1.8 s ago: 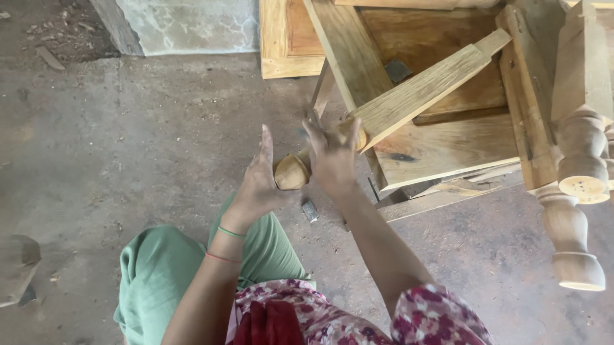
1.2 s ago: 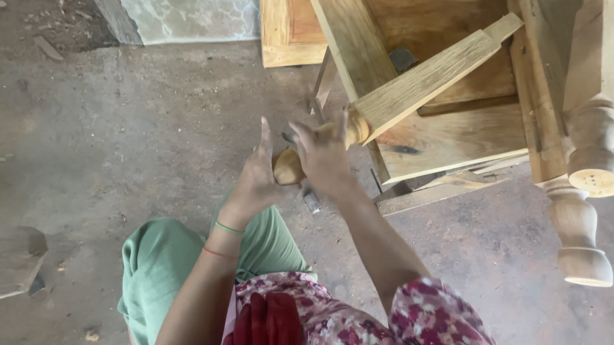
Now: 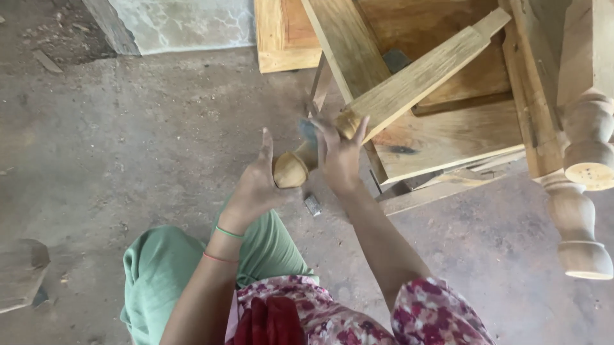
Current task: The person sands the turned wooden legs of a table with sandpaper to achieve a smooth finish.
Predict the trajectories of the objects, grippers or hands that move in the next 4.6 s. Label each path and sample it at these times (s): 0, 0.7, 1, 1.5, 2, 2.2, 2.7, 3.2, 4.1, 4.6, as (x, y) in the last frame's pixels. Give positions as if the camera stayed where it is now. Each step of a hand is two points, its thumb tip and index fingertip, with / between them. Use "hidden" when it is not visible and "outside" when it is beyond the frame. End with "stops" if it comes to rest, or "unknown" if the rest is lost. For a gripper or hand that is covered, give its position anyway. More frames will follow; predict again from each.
turned wooden table leg: (389, 99) (396, 94) (384, 99) (383, 101) (389, 95) (392, 97) (385, 98) (379, 99) (376, 103) (375, 108)
folded gray sandpaper: (309, 131) (331, 190) (322, 215) (321, 213) (362, 178) (341, 136) (308, 148) (349, 143) (310, 154) (302, 140)
left hand: (297, 193)/(259, 128) (297, 184)/(287, 137) (300, 162)/(303, 118) (317, 167)/(322, 129) (309, 177)/(292, 140) (298, 187)/(285, 139) (296, 184)/(272, 121) (292, 188)/(272, 122) (295, 188)/(279, 135) (293, 189)/(272, 124)
right hand: (319, 134)/(316, 121) (340, 196)/(339, 185) (335, 208)/(328, 205) (318, 214)/(326, 202) (353, 175)/(361, 169) (334, 148)/(336, 140) (313, 154)/(319, 132) (354, 149)/(362, 145) (318, 152)/(312, 142) (306, 147)/(301, 149)

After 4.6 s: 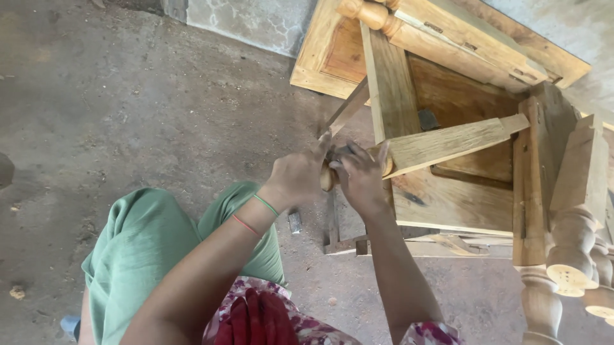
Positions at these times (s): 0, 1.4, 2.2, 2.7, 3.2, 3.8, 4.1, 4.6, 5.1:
folded gray sandpaper: (339, 154) (350, 152) (353, 149) (346, 154) (338, 159) (365, 153) (375, 155) (342, 170) (366, 164)
right hand: (340, 162)/(335, 162) (350, 164)/(338, 158) (350, 155)/(343, 159) (356, 153)/(350, 154) (350, 155)/(345, 161) (360, 164)/(357, 160) (367, 161)/(359, 155) (353, 175)/(338, 168) (352, 178)/(358, 169)

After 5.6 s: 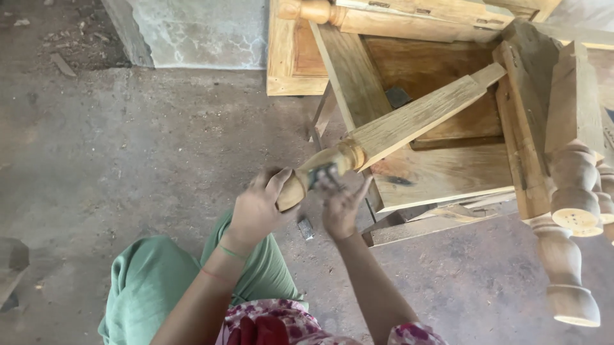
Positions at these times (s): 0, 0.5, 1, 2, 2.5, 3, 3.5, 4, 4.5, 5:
folded gray sandpaper: (321, 173) (338, 160) (309, 163) (300, 160) (334, 228) (316, 246) (320, 243) (358, 176) (325, 141) (317, 138)
left hand: (298, 205)/(288, 171) (294, 204)/(287, 165) (294, 201)/(282, 165) (292, 203)/(281, 166) (289, 197)/(279, 162) (326, 175)/(329, 147) (340, 166)/(322, 158) (318, 190)/(308, 157) (313, 185)/(310, 169) (312, 186)/(309, 166)
right hand: (330, 188)/(339, 179) (332, 179)/(331, 173) (305, 171)/(302, 162) (305, 173)/(300, 160) (341, 227)/(339, 220) (323, 241)/(320, 236) (333, 237)/(327, 231) (355, 180)/(362, 180) (329, 153)/(331, 141) (333, 154)/(328, 145)

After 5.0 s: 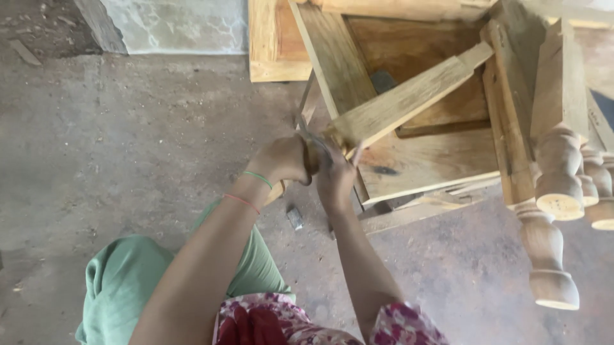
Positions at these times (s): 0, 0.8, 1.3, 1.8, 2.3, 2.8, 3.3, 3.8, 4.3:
turned wooden table leg: (372, 118) (369, 120) (371, 121) (374, 123) (373, 122) (379, 122) (386, 123) (380, 127) (380, 126)
folded gray sandpaper: (307, 132) (304, 128) (318, 135) (322, 143) (332, 196) (348, 182) (312, 136) (310, 153) (317, 143)
left hand: (303, 183)/(300, 161) (304, 181)/(301, 165) (306, 183)/(305, 163) (304, 182)/(297, 158) (303, 175)/(306, 143) (308, 187)/(327, 151) (286, 201)/(268, 166) (284, 199)/(262, 172) (283, 201)/(263, 172)
right hand: (324, 148)/(318, 139) (315, 126)/(308, 117) (327, 145)/(323, 130) (329, 152)/(326, 140) (334, 198)/(333, 191) (349, 191)/(355, 183) (315, 143)/(318, 128) (320, 155)/(312, 150) (316, 147)/(309, 142)

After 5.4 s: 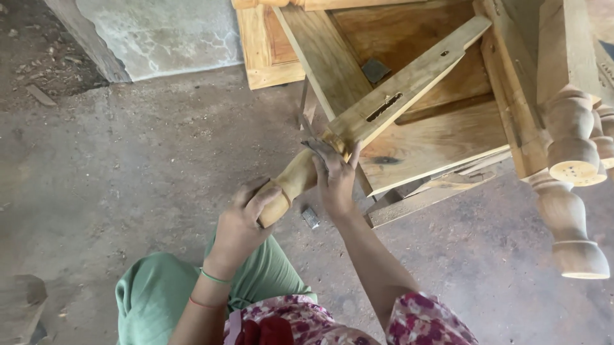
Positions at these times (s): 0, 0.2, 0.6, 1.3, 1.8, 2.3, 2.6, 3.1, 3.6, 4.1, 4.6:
turned wooden table leg: (367, 117) (364, 116) (363, 115) (366, 119) (363, 116) (364, 121) (360, 119) (358, 121) (359, 118) (353, 119) (360, 111)
folded gray sandpaper: (315, 147) (302, 182) (299, 172) (305, 145) (276, 163) (262, 173) (287, 189) (318, 202) (278, 178) (319, 159) (303, 144)
left hand: (273, 217)/(275, 190) (273, 216)/(274, 187) (271, 217)/(272, 188) (285, 218)/(262, 187) (285, 216)/(255, 184) (282, 218)/(255, 188) (283, 216)/(258, 187) (280, 216)/(251, 186) (276, 212)/(247, 180) (292, 177)/(283, 152) (299, 173)/(290, 158)
right hand: (317, 156)/(314, 145) (315, 192)/(303, 188) (307, 179)/(302, 175) (310, 153)/(303, 147) (279, 168)/(279, 144) (269, 174)/(265, 142) (298, 206)/(294, 188) (325, 211)/(324, 201) (280, 181)/(277, 167) (320, 168)/(324, 144) (315, 138)/(309, 130)

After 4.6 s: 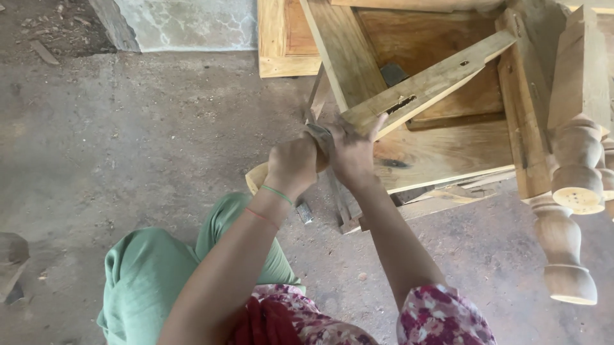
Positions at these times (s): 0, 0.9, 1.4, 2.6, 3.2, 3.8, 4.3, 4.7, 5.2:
turned wooden table leg: (381, 112) (377, 120) (373, 120) (399, 117) (397, 106) (397, 106) (395, 100) (403, 117) (398, 115)
folded gray sandpaper: (319, 137) (327, 136) (338, 165) (412, 142) (405, 137) (423, 134) (431, 135) (370, 178) (361, 172)
left hand: (311, 164)/(305, 148) (310, 170)/(306, 153) (306, 177)/(301, 153) (278, 167)/(264, 130) (94, 249)/(93, 233) (192, 150)/(194, 140) (302, 196)/(299, 155) (333, 235)/(329, 187) (323, 236)/(325, 191)
right hand: (332, 133)/(328, 124) (336, 140)/(338, 126) (344, 175)/(346, 164) (418, 144)/(413, 142) (412, 139)/(405, 138) (432, 136)/(428, 133) (436, 139)/(429, 138) (371, 186)/(377, 180) (366, 177)/(365, 166)

